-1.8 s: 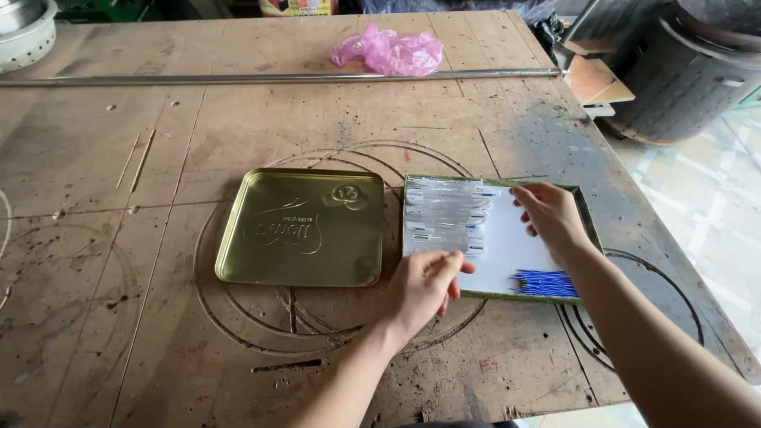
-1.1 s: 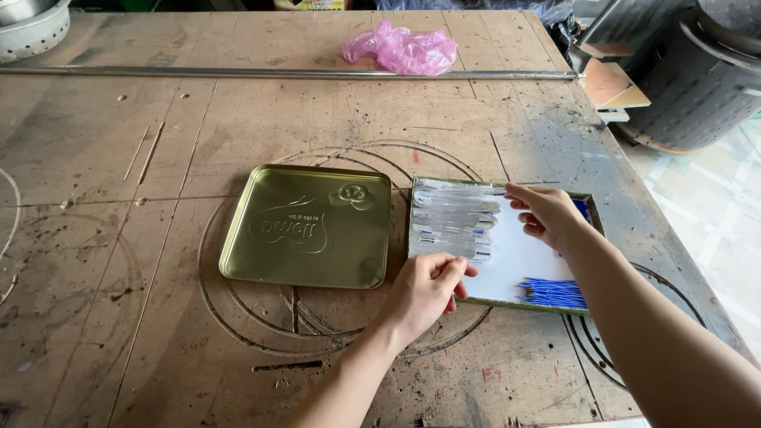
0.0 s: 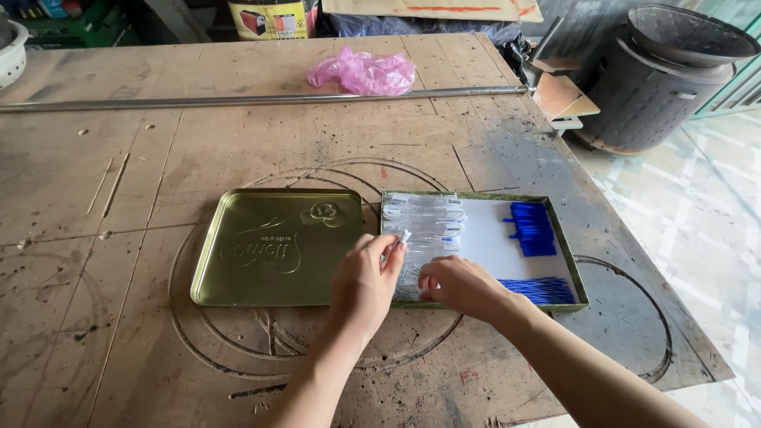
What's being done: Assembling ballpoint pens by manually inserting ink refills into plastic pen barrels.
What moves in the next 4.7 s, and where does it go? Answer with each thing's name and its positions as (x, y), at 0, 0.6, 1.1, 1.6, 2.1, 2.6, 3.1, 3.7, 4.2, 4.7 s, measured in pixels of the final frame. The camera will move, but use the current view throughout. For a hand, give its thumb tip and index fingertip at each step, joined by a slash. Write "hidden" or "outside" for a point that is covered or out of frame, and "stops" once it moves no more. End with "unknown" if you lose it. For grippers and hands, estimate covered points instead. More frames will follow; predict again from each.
clear plastic pen barrel: (398, 241) (392, 239) (399, 247) (408, 244) stops
small metal pen spring: hidden hidden (412, 272) (423, 260) (439, 232) (431, 234) hidden hidden hidden hidden
left hand: (404, 244)/(398, 244) (389, 248)/(386, 234) (405, 256)/(400, 251) (419, 254)/(420, 251) (419, 256)/(416, 253) (425, 259)/(417, 252) (425, 259)/(418, 253) (419, 255)/(413, 250) stops
right hand: (421, 296)/(419, 286) (421, 289)/(420, 287) (408, 280)/(417, 277) (424, 266)/(422, 257) (460, 222)/(450, 223) (440, 232)/(432, 230) (435, 231)/(429, 232) (451, 243)/(449, 240) (527, 290)/(527, 274) (530, 290)/(526, 280)

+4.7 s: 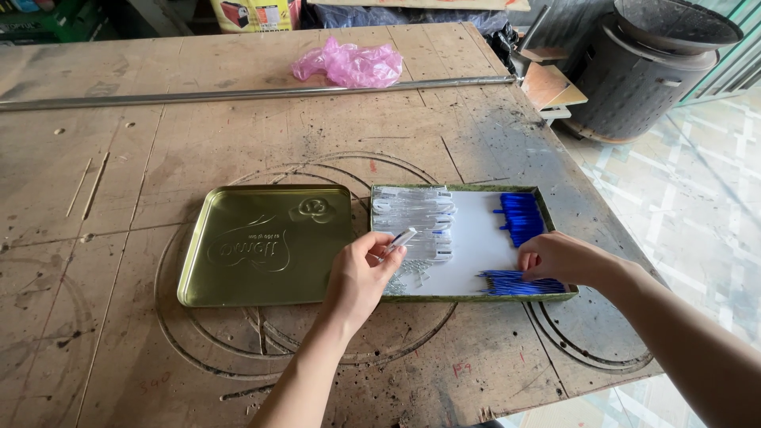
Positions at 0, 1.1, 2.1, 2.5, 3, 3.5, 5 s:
clear plastic pen barrel: (400, 240) (416, 257) (407, 246) (416, 243) (415, 244) (410, 242) (406, 242)
blue ink refill: hidden (459, 267) (477, 210) (471, 205) (473, 201) (468, 202) hidden
left hand: (404, 249)/(400, 248) (423, 269)/(426, 261) (410, 253)/(408, 251) (422, 248)/(417, 245) (420, 253)/(418, 247) (417, 249)/(413, 243) (414, 247)/(411, 239)
right hand: (519, 281)/(516, 271) (465, 268)/(461, 273) (490, 199)/(479, 195) (484, 194)/(471, 190) (489, 191)/(476, 186) (483, 192)/(469, 186) (457, 205)/(445, 224)

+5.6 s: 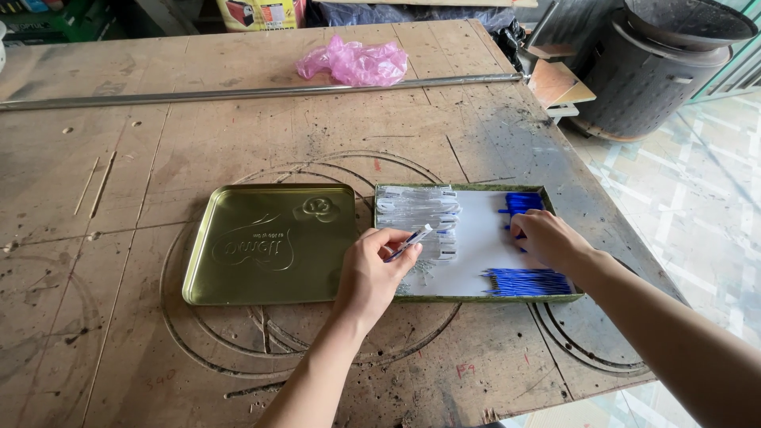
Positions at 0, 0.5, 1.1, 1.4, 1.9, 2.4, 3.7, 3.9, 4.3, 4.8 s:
clear plastic pen barrel: (410, 241) (412, 244) (409, 241) (407, 241) (408, 247) (404, 225) (410, 219) stops
blue pen plunger: hidden hidden (527, 249) (521, 228) (497, 211) (487, 172) (453, 190) (451, 190) (444, 198) (431, 208)
left hand: (416, 247)/(412, 240) (419, 248)/(415, 242) (418, 248)/(413, 244) (418, 249)/(413, 244) (415, 251)/(410, 245) (415, 230)/(409, 221) (420, 225)/(417, 214) (420, 225)/(417, 214) (417, 228)/(414, 217) (415, 230)/(415, 216)
right hand: (519, 244)/(515, 238) (524, 258)/(522, 249) (520, 254)/(525, 250) (508, 230)/(514, 220) (499, 213)/(502, 204) (501, 166)/(500, 156) (465, 179)/(465, 174) (461, 181)/(461, 176) (463, 184)/(463, 185) (444, 200)/(446, 201)

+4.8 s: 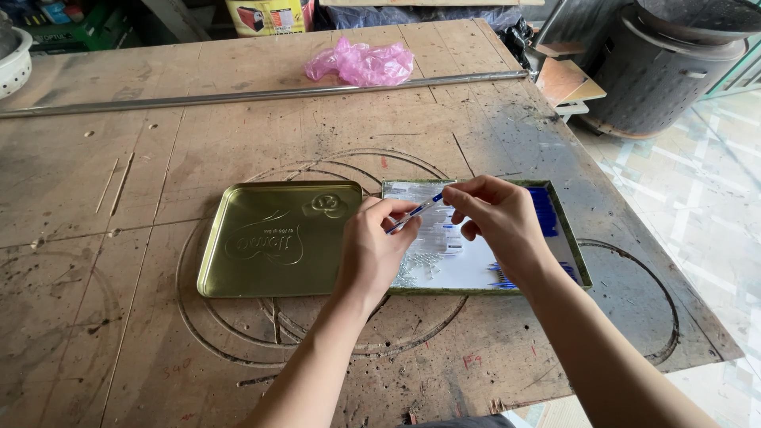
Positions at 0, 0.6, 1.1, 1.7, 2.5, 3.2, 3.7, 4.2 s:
clear plastic pen barrel: (411, 214) (408, 219) (401, 220) (401, 219) (397, 220) (387, 218) (405, 228) (395, 235)
left hand: (416, 223)/(416, 209) (413, 225)/(415, 213) (406, 226)/(408, 214) (416, 225)/(400, 217) (403, 228)/(399, 210) (386, 232)/(394, 188) (401, 237)/(399, 208) (404, 240)/(395, 225)
right hand: (444, 192)/(446, 195) (434, 207)/(435, 206) (427, 214)/(424, 211) (441, 201)/(428, 207) unknown

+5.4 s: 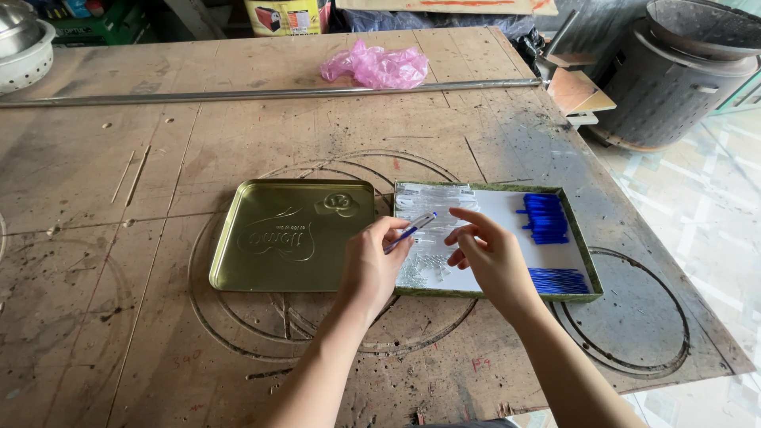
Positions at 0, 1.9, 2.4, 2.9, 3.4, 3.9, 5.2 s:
clear plastic pen barrel: (410, 231) (408, 220) (411, 222) (409, 223) (408, 233) (407, 224) (242, 200)
left hand: (411, 239)/(410, 228) (405, 234)/(404, 221) (406, 231)/(406, 221) (405, 234)/(407, 223) (411, 241)/(409, 230) (407, 233)/(405, 222) (236, 206)/(217, 201)

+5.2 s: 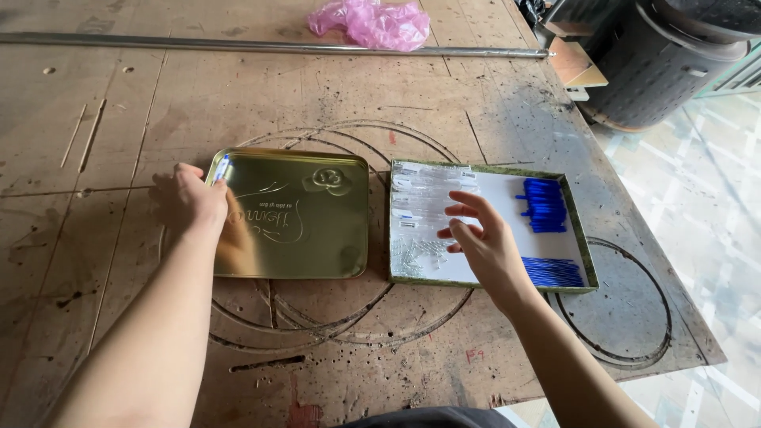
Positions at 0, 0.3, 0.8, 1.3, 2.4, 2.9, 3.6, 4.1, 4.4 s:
clear plastic pen barrel: (221, 174) (219, 179) (220, 197) stops
left hand: (215, 181)/(192, 174) (203, 189)/(209, 190) (357, 228)/(356, 229) (402, 282)/(383, 274) (400, 242)/(405, 236) (402, 240)/(408, 235) (446, 228)/(444, 213) (430, 228)/(425, 221) (427, 230)/(422, 223)
right hand: (455, 224)/(452, 192) (455, 226)/(451, 195) (446, 260)/(443, 251) (442, 290)/(441, 282) (471, 218)/(478, 211) (480, 203)/(482, 206) (474, 205)/(468, 220) (442, 274)/(440, 263) (427, 269)/(430, 263)

